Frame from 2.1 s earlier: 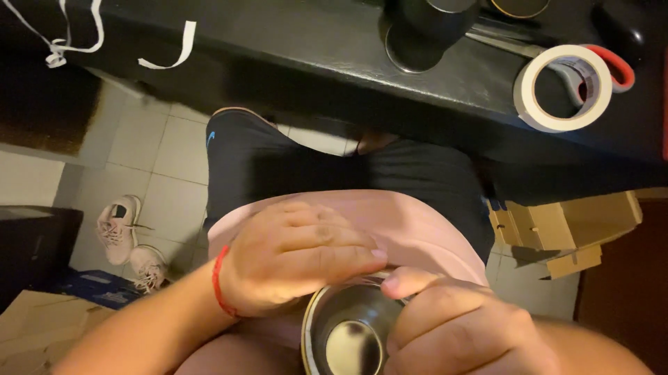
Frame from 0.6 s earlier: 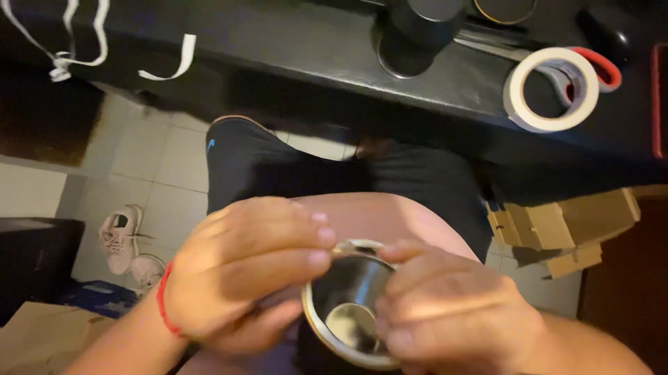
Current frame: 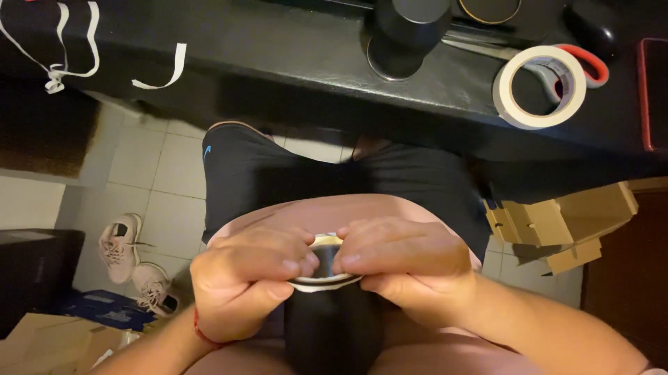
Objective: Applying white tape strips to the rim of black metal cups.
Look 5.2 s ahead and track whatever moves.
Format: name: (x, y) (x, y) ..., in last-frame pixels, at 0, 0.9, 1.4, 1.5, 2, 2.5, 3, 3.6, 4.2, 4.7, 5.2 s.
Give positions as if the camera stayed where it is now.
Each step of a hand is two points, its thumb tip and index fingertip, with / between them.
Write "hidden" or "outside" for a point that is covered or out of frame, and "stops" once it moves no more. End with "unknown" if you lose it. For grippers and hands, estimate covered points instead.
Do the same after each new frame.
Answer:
black metal cup: (332, 307) (328, 316) (333, 306) (332, 312) (332, 308) (329, 307) (337, 274) (315, 272) (305, 267) (302, 268) (301, 273)
left hand: (285, 286)/(296, 272) (290, 295)/(300, 282) (307, 315)/(318, 288) (293, 305)/(311, 286) (296, 283)/(324, 261) (279, 272)/(300, 266) (296, 252)/(308, 230) (286, 228)/(306, 224) (269, 238)/(288, 237) (291, 243)/(296, 233) (289, 254)/(292, 241)
right hand: (367, 282)/(348, 262) (372, 291)/(348, 280) (379, 314)/(350, 262) (385, 322)/(359, 234) (365, 309)/(353, 289) (370, 313)/(335, 244) (346, 293)/(336, 255) (341, 260)/(311, 232) (337, 267)/(320, 215) (339, 254)/(319, 240) (333, 260)/(315, 249)

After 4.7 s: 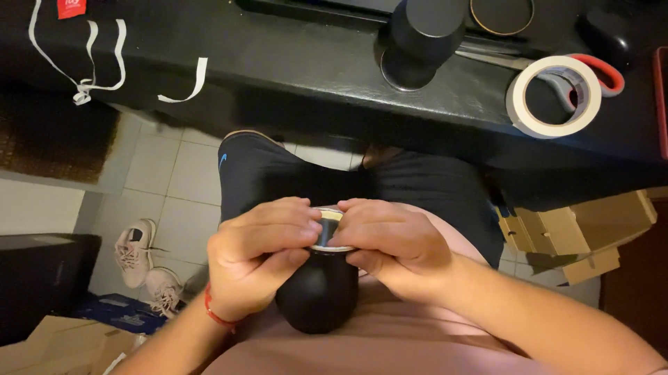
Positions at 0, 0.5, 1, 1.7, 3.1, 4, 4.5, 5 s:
black metal cup: (320, 274) (315, 281) (289, 308) outside outside stops
black metal cup: (422, 42) (422, 42) (422, 42) (422, 42) (400, 64) (373, 44) (378, 22) (378, 22)
thin gold ring: (502, 12) (502, 12) (502, 12) (502, 12) (502, 12) (502, 12) (448, 67) (381, 40)
left hand: (305, 249)/(311, 240) (303, 260)/(306, 248) (324, 333)/(344, 226) outside (367, 124)/(351, 53) (395, 80)/(382, 24) (347, 52)/(341, 25) (345, 32)/(344, 15)
right hand: (354, 261)/(334, 247) (348, 267)/(330, 256) (353, 294)/(349, 232) (443, 179)/(435, 171) (430, 41)/outside (490, 46)/(500, 25) (496, 10)/outside (415, 20)/(424, 14)

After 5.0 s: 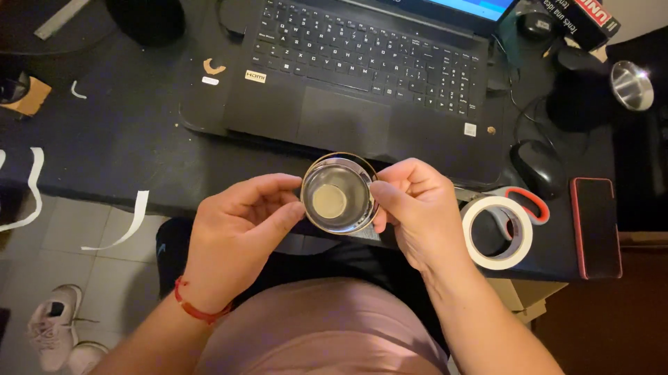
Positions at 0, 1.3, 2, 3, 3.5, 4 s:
left hand: (303, 208)/(302, 188) (301, 208)/(301, 185) (300, 208)/(302, 186) (311, 229)/(308, 182) stops
right hand: (372, 187)/(381, 188) (370, 191)/(373, 187) (372, 192)/(372, 183) (362, 232)/(372, 168) stops

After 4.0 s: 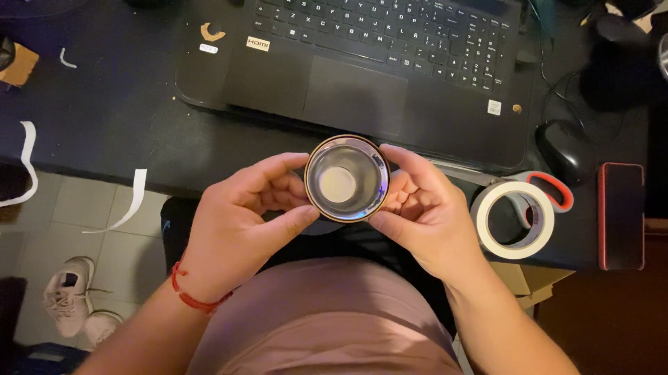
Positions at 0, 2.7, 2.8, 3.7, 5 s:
thin gold ring: (347, 178) (470, 129) stops
long white tape strip: hidden outside outside outside (578, 333)
left hand: (316, 214)/(315, 164) (31, 199)/(43, 198) (20, 186)/(41, 197) outside (358, 244)/(307, 139)

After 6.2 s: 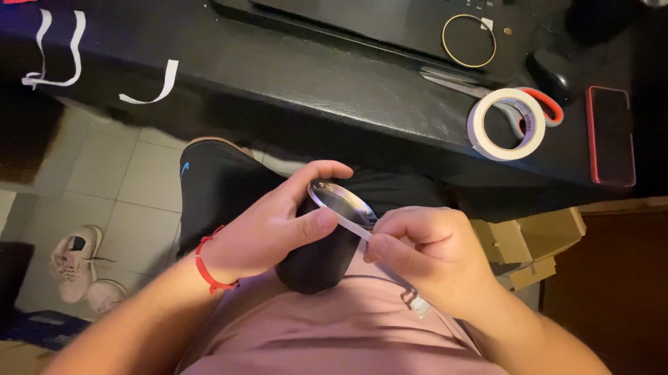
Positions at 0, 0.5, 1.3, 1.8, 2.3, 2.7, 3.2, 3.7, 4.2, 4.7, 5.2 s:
black metal cup: (326, 240) (331, 247) (330, 260) (328, 270) (320, 281) (321, 285) (312, 287) (319, 296) (323, 290) (314, 292) (315, 294)
long white tape strip: (357, 228) (366, 235) (359, 244) (361, 254) (361, 264) (363, 280) (353, 275) (358, 291) (360, 287) (352, 294) (348, 296)
left hand: (334, 215)/(351, 174) (344, 212)/(359, 193) (325, 210)/(373, 204) (329, 217)/(386, 202) (316, 211)/(378, 197) (331, 216)/(383, 203) (307, 238)/(369, 201) (312, 243)/(381, 213) (321, 224)/(366, 194) (313, 261)/(378, 207) (304, 263)/(380, 212)
right hand: (371, 242)/(370, 263) (379, 242)/(386, 263) (379, 243)/(393, 266) (381, 253)/(397, 268) (388, 258)/(388, 273) (396, 271)/(399, 282) (383, 258)/(395, 279) (394, 269)/(390, 282) (396, 277)/(398, 278) (385, 277)/(388, 283) (392, 268)/(384, 275)

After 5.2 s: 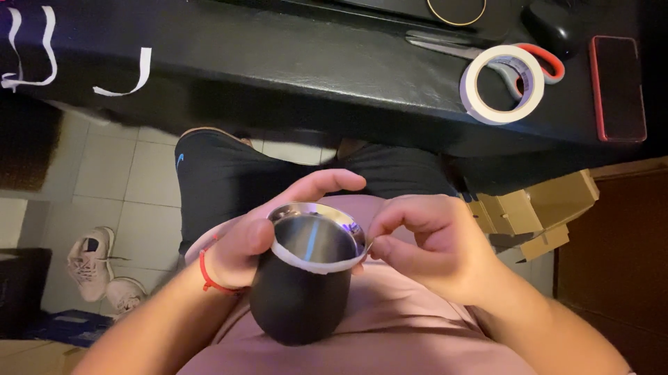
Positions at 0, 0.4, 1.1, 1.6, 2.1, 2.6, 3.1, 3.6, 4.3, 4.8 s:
black metal cup: (305, 273) (307, 278) (302, 283) (295, 284) (298, 288) (308, 279) (322, 265) (321, 274) (325, 277) (342, 267)
long white tape strip: (319, 268) (321, 272) (314, 279) (304, 270) (306, 257) (312, 244) (328, 233) (330, 237) (333, 243) (343, 223)
left hand: (267, 236)/(360, 183) (268, 240)/(365, 179) (261, 233)/(372, 187) (255, 221)/(372, 185) (252, 210)/(374, 165) (280, 213)/(355, 155) (313, 218)/(319, 143) (343, 246)/(341, 234) (319, 254)/(298, 266) (308, 234)/(332, 236)
right hand: (378, 241)/(370, 248) (372, 242)/(376, 260) (358, 250)/(373, 258) (356, 255)/(346, 242) (375, 262)/(362, 242) (356, 259)/(348, 239) (346, 240)/(337, 224) (354, 250)/(338, 248) (351, 244)/(349, 238) (405, 213)/(361, 229)

